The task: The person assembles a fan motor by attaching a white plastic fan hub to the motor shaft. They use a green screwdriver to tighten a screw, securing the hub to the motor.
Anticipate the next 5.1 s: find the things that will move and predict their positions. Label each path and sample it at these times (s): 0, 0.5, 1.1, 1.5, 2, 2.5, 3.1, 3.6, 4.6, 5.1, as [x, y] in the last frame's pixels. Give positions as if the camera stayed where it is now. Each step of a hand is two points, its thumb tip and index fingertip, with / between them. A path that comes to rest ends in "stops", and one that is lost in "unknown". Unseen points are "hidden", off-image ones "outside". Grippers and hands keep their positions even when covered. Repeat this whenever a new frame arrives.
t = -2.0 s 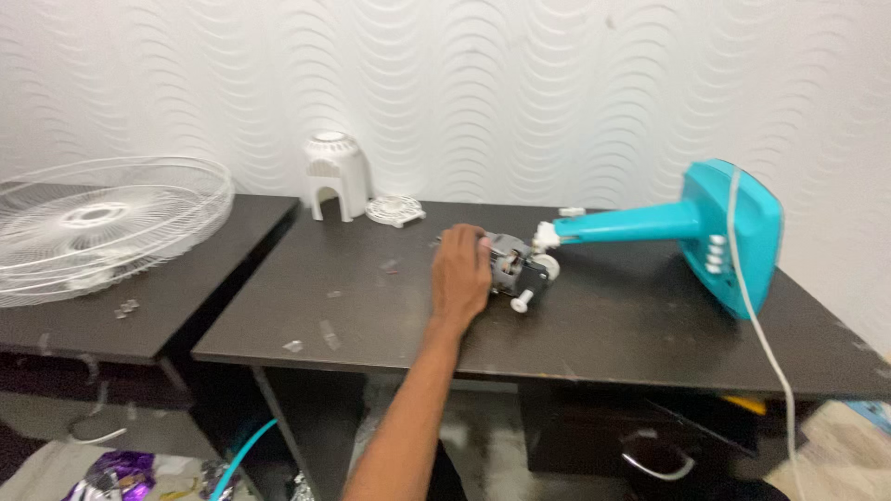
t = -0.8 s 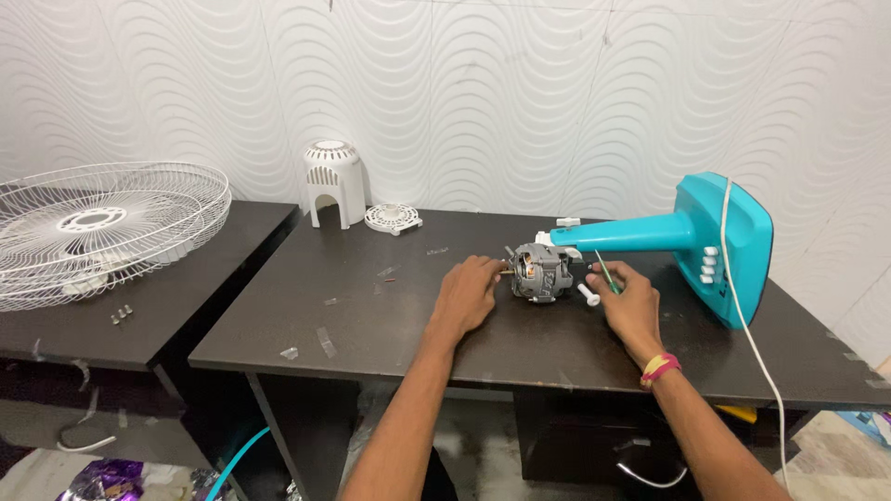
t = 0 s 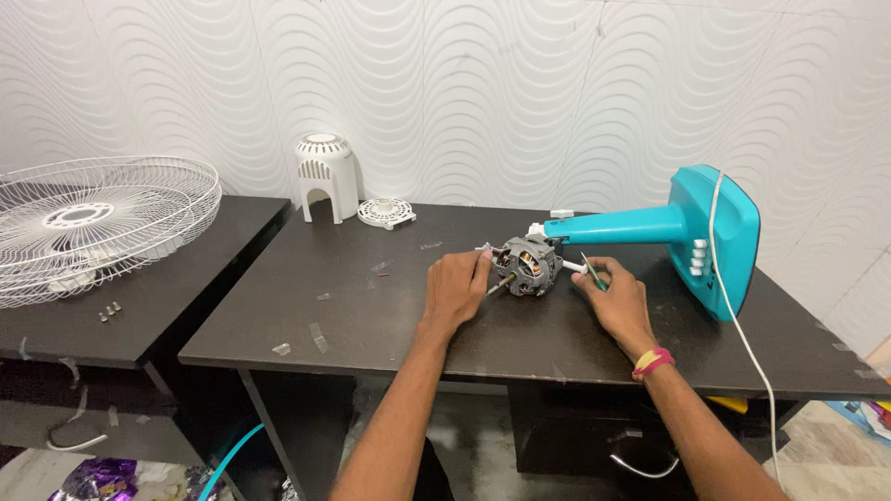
grey metal fan motor: [529, 266] [531, 265] [536, 281] [520, 284] [523, 295] [518, 287] [519, 277] [512, 274] [511, 281] [493, 275]
green screwdriver: [597, 280] [597, 277] [599, 281] [572, 302] [629, 271] [588, 270] [588, 290] [577, 299] [584, 292] [586, 291]
left hand: [486, 252]/[487, 273] [458, 257]/[463, 253] [496, 280]/[502, 290] [472, 254]/[464, 266] [530, 266]/[488, 256] [533, 282]/[514, 273] [521, 319]/[515, 241] [524, 308]/[473, 211] [517, 321]/[510, 250] [485, 309]/[493, 248]
right hand: [575, 277]/[589, 265] [581, 277]/[592, 282] [586, 288]/[591, 301] [563, 299]/[574, 326] [618, 270]/[616, 274] [571, 274]/[565, 276] [556, 298]/[564, 251] [565, 295]/[563, 253] [551, 298]/[559, 255] [553, 301]/[558, 263]

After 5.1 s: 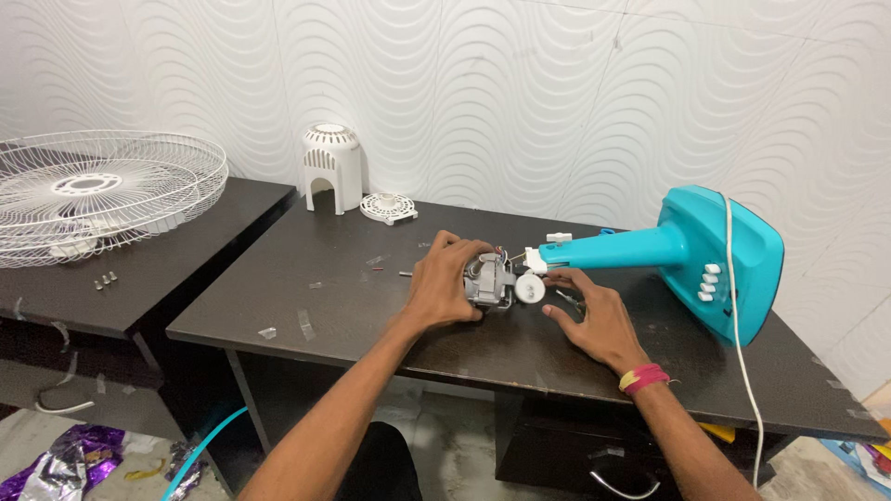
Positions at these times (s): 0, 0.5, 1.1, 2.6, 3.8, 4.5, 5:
grey metal fan motor: [487, 280] [476, 282] [446, 266] [450, 253] [457, 254] stops
green screwdriver: [576, 303] [575, 303] [572, 302] [584, 290] [599, 310] stops
left hand: [476, 313]/[490, 253] [449, 301]/[479, 255] [463, 270]/[475, 233] [493, 289]/[482, 227] [427, 270]/[423, 258] [419, 255]/[409, 249] [402, 239]/[389, 225]
right hand: [544, 311]/[552, 274] [547, 306]/[556, 269] [548, 305]/[558, 270] [576, 295]/[582, 288] [494, 462]/[501, 454] [468, 370]/[459, 360] [487, 273]/[484, 263]

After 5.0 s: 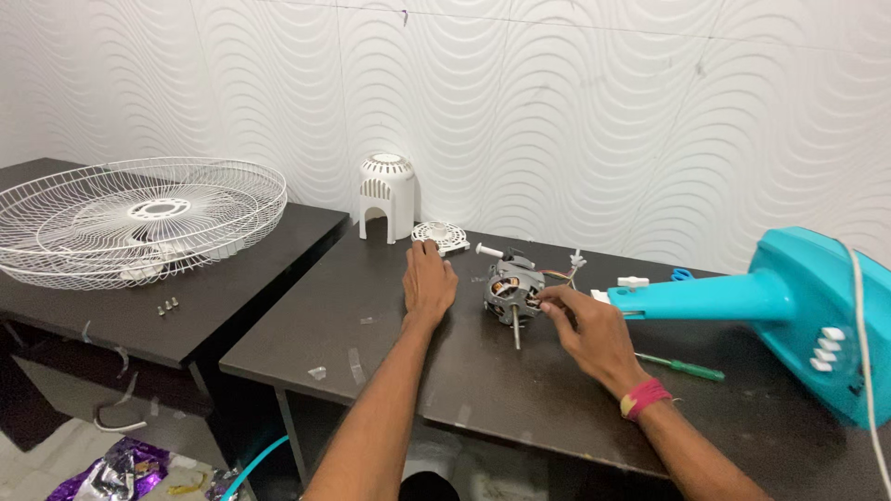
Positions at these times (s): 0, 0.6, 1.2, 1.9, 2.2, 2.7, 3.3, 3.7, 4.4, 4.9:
round white slotted plastic hub plate: [439, 235] [438, 233] [441, 265] [429, 239] [408, 261] [384, 272] [398, 269] [412, 265] [398, 274] [409, 272]
left hand: [448, 264]/[435, 250] [454, 257]/[443, 246] [464, 272]/[429, 248] [456, 257]/[419, 230] [428, 267]/[389, 246] [425, 267]/[398, 249] [442, 275]/[389, 247] [452, 274]/[405, 249] [450, 277]/[425, 249] [434, 269]/[387, 237]
right hand: [543, 311]/[539, 298] [544, 307]/[544, 292] [540, 308]/[546, 285] [533, 317]/[548, 283] [533, 317]/[549, 283] [533, 316]/[549, 283] [533, 316]/[549, 283] [533, 315]/[548, 280] [527, 317]/[540, 264] [527, 316]/[540, 263]

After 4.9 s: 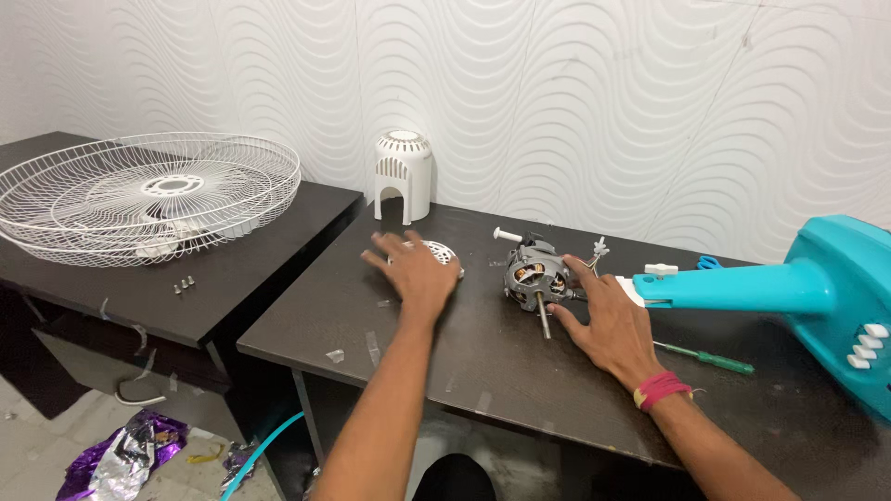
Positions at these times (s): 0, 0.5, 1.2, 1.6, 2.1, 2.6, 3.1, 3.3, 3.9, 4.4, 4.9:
grey metal fan motor: [537, 276] [544, 277] [593, 282] hidden hidden hidden hidden hidden hidden hidden hidden
round white slotted plastic hub plate: [430, 260] [460, 258] [540, 284] [605, 286] [582, 276] [587, 276] [576, 279] [575, 276] [566, 276] stops
left hand: [456, 258]/[408, 224] [468, 256]/[427, 232] [563, 275]/[504, 246] [630, 283]/[567, 240] [606, 271]/[545, 236] [616, 271]/[558, 235] [592, 280]/[540, 233] [578, 312]/[544, 237] [554, 298]/[551, 257] stops
right hand: [553, 309]/[569, 253] [553, 300]/[575, 252] [580, 296]/[596, 260] [582, 307]/[596, 289] [590, 300]/[606, 289] [597, 301]/[603, 289] [591, 300]/[608, 297] [596, 304]/[608, 298] [588, 302]/[606, 301] [605, 299]/[604, 288] [632, 271]/[619, 271]

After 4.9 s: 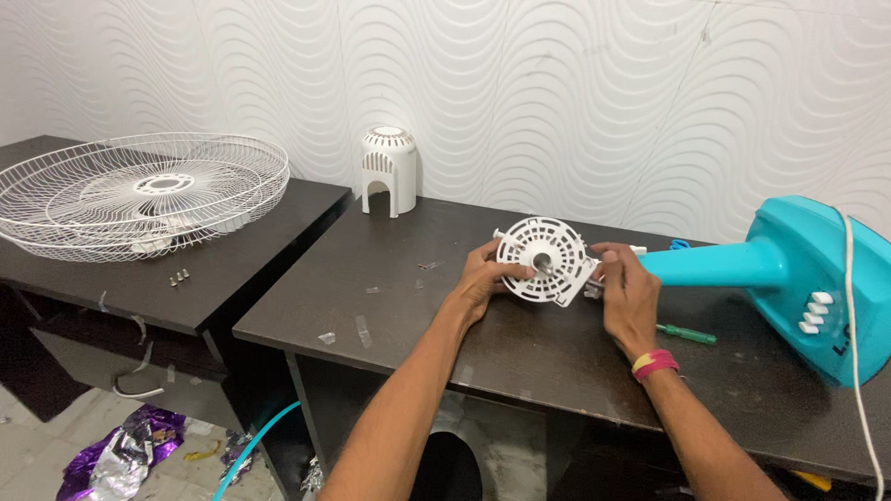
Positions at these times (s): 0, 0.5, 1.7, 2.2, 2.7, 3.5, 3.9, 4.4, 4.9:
right hand: [602, 252]/[591, 254] [560, 283]/[572, 259] [569, 265]/[571, 277] [567, 268]/[571, 277] [570, 264]/[576, 282] [576, 259]/[576, 280] [582, 256]/[581, 284] stops

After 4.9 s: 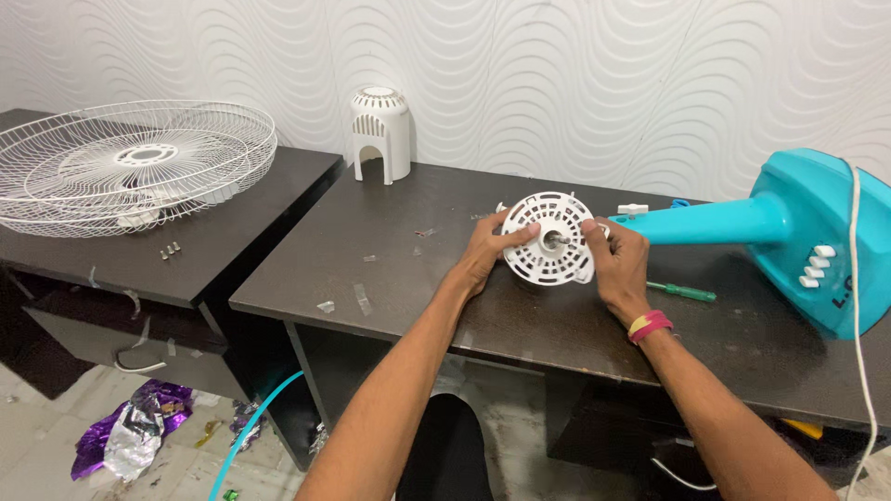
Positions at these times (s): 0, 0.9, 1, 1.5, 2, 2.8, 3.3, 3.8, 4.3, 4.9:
grey metal fan motor: hidden hidden hidden hidden hidden hidden hidden hidden [563, 222] [543, 217]
round white slotted plastic hub plate: [548, 238] [547, 238] [547, 235] [540, 233] [536, 222] [544, 236] [542, 238] [541, 238] [566, 235] [553, 238]
left hand: [535, 233]/[534, 221] [537, 235]/[536, 222] [534, 230]/[534, 223] [530, 221]/[530, 223] [522, 213]/[525, 217] [536, 231]/[509, 203] [535, 234]/[521, 203] [532, 241]/[520, 203] [546, 251]/[530, 193] [201, 230]/[185, 223]
right hand: [587, 219]/[584, 246] [583, 223]/[577, 239] [580, 227]/[574, 232] [576, 226]/[576, 245] [581, 222]/[583, 219] [581, 227]/[582, 231] [579, 234]/[585, 235] [577, 242]/[581, 237] [586, 229]/[598, 228] [569, 228]/[587, 224]

